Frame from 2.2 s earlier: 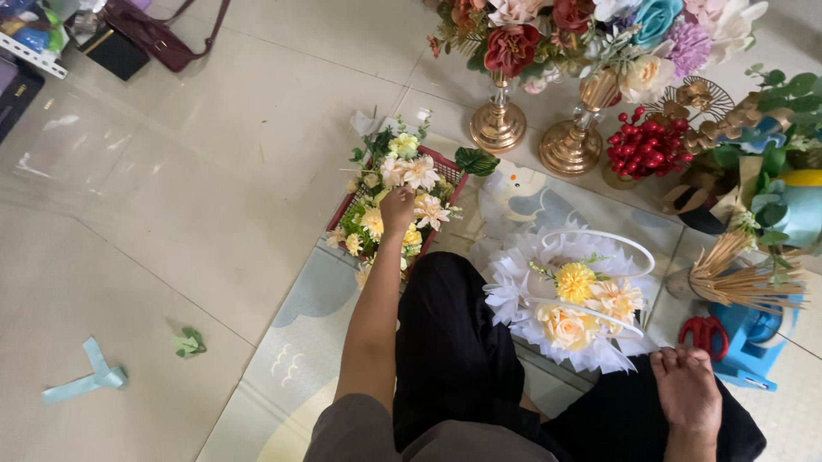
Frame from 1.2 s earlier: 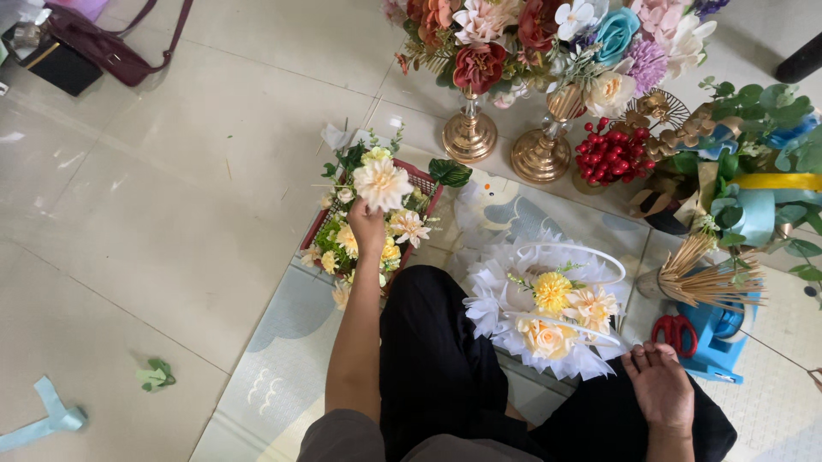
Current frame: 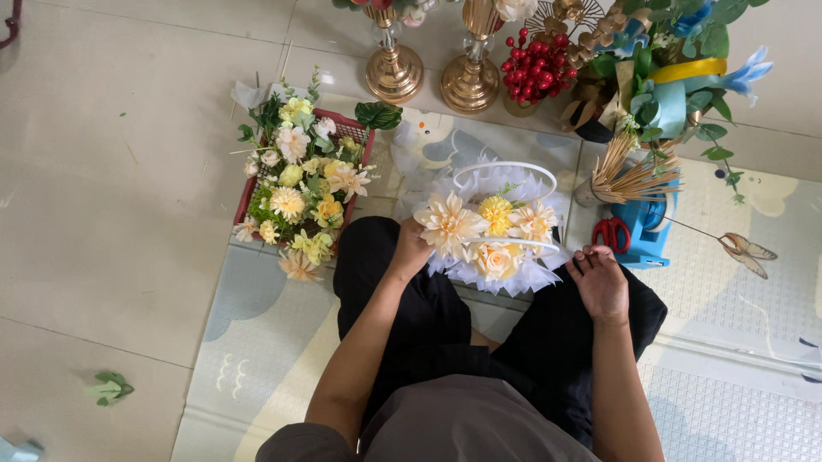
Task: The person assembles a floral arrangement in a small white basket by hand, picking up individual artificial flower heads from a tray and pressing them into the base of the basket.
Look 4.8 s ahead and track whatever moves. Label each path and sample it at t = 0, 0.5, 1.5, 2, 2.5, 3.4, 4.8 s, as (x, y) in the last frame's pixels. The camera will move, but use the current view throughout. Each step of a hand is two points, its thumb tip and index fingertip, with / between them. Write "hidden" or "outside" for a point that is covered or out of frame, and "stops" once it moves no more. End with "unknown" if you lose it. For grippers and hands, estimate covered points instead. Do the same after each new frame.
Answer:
large peach dahlia: (450, 225) (462, 220) (472, 226) (467, 222) stops
left hand: (457, 232)/(456, 222) (465, 228)/(459, 226) (476, 226)/(467, 234) (468, 229)/(462, 232) (463, 237)/(457, 235) (466, 235)/(461, 231) (471, 243)/(469, 218)
right hand: (602, 258)/(595, 252) (604, 257)/(596, 251) (604, 257)/(596, 251) (602, 257)/(595, 251) (603, 257)/(596, 251) (603, 255)/(595, 249) (535, 244)/(541, 245)

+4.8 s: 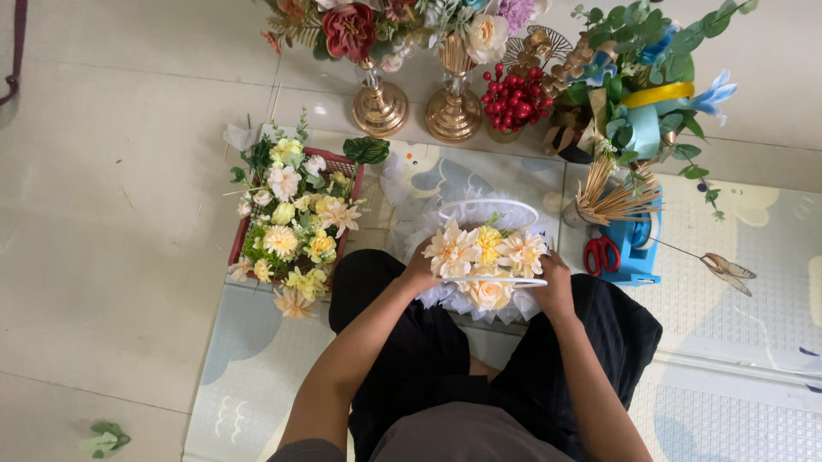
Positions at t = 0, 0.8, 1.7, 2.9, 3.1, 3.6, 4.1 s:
left hand: (461, 271)/(457, 247) (458, 253)/(458, 239) (456, 261)/(450, 246) (458, 264)/(453, 252) (459, 262)/(453, 256) (464, 259)/(459, 247) (464, 254)/(461, 250)

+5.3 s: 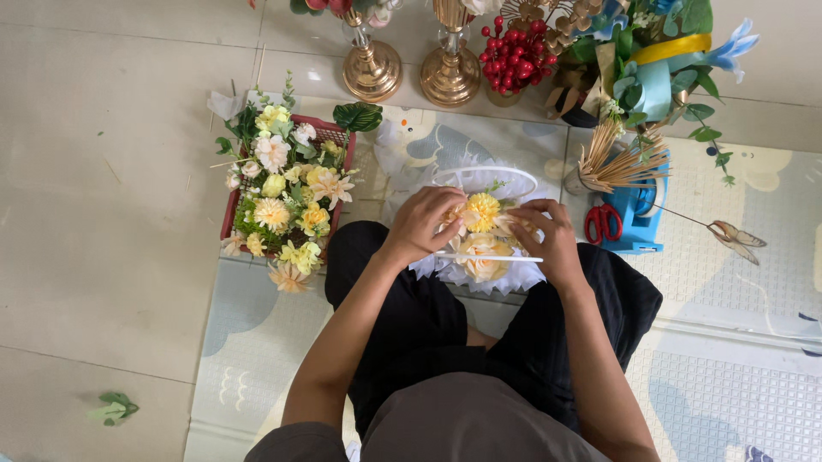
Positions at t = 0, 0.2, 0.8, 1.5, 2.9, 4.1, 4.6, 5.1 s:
left hand: (462, 220)/(469, 203) (476, 229)/(484, 202) (466, 236)/(494, 198) (421, 199)/(431, 176) (437, 229)/(448, 201) (431, 228)/(458, 224) (432, 226)/(457, 225) (434, 227)/(458, 218)
right hand: (511, 226)/(512, 211) (506, 238)/(505, 227) (501, 229)/(500, 209) (554, 207)/(544, 189) (521, 221)/(534, 206) (489, 228)/(483, 210) (478, 232)/(494, 221) (482, 223)/(475, 202)

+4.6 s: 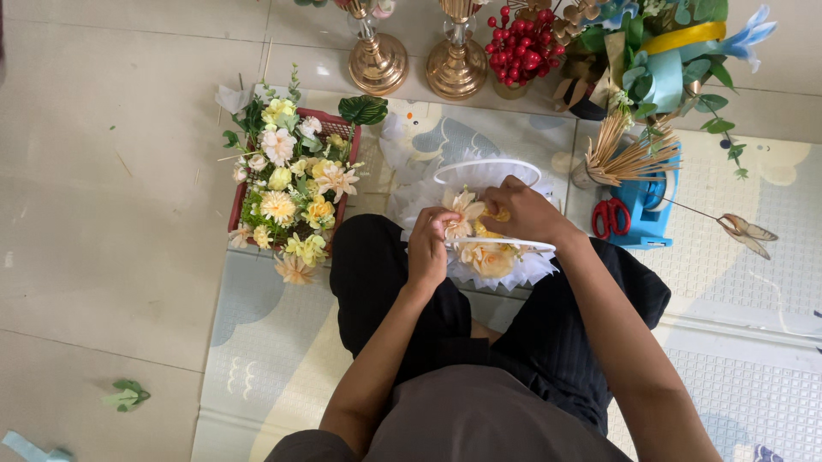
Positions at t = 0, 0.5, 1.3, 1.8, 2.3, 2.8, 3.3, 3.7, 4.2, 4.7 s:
large peach dahlia: (461, 213) (458, 218) (458, 218) (458, 218) (462, 219) (462, 217) (490, 175) stops
left hand: (435, 219)/(461, 218) (437, 220)/(462, 211) (437, 222)/(471, 228) (428, 236)/(461, 218) (435, 215)/(460, 194) (444, 206)/(468, 186) (438, 210)/(458, 202) (422, 217)/(445, 198) (446, 218)/(450, 208) (458, 153)/(467, 138)
right hand: (482, 225)/(498, 215) (486, 216)/(479, 195) (484, 221)/(471, 203) (564, 202)/(559, 191) (516, 209)/(507, 191) (517, 201)/(514, 196) (535, 209)/(537, 203) (555, 181)/(545, 170) (539, 194)/(538, 186) (524, 248)/(525, 241)

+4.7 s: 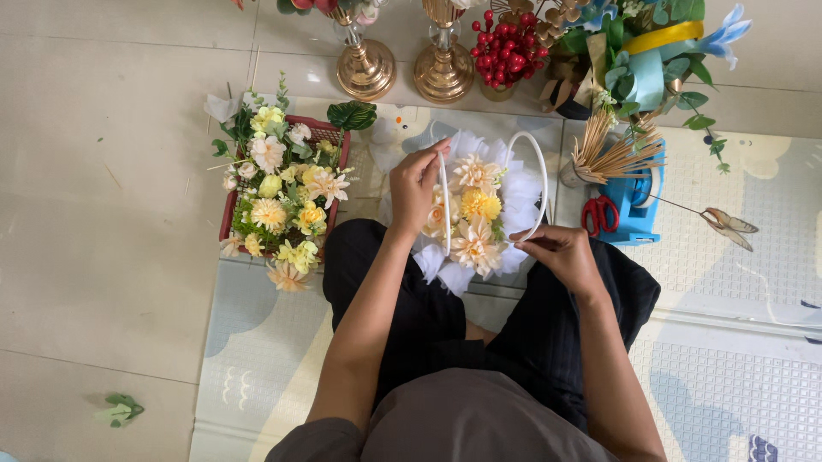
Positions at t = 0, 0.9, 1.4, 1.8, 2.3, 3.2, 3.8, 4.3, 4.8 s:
smaller peach dahlia: (329, 186) (329, 186) (329, 186) (329, 186) (328, 185) (299, 188) (433, 262) (655, 270) (540, 218)
left hand: (444, 155)/(452, 141) (395, 234)/(403, 219) (328, 244)/(330, 234) (299, 208)/(300, 200) (320, 190)/(317, 191) (280, 200)/(280, 199) (412, 254)/(416, 243) (387, 214)/(397, 216) (457, 220)/(470, 214)
right hand: (512, 247)/(513, 241) (516, 245)/(512, 244) (584, 238)/(577, 221) (610, 245)/(603, 226) (601, 236)/(593, 222) (627, 259)/(608, 241) (431, 277)/(432, 259) (574, 237)/(566, 232) (503, 211)/(508, 206)

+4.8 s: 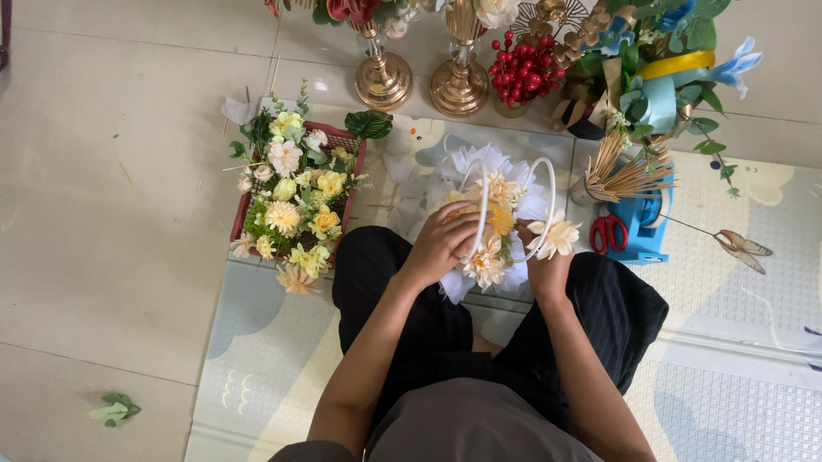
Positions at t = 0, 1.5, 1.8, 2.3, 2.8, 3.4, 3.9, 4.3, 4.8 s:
smaller peach dahlia: (555, 236) (518, 231) (514, 226) (516, 232) (512, 226) (518, 229) (521, 228) (522, 229) (524, 221)
left hand: (477, 234)/(490, 229) (437, 226)/(450, 213) (377, 225)/(391, 214) (381, 222)/(393, 215) (385, 223)/(395, 216) (387, 222)/(397, 215) (389, 222)/(399, 215) (390, 222)/(399, 215) (437, 190)/(434, 169)
right hand: (519, 228)/(524, 223) (507, 241)/(515, 243) (505, 243)/(515, 247) (506, 246)/(517, 250) (505, 247)/(517, 251) (514, 247)/(524, 226) (511, 232)/(516, 221) (519, 218)/(526, 225) (536, 266)/(540, 259)

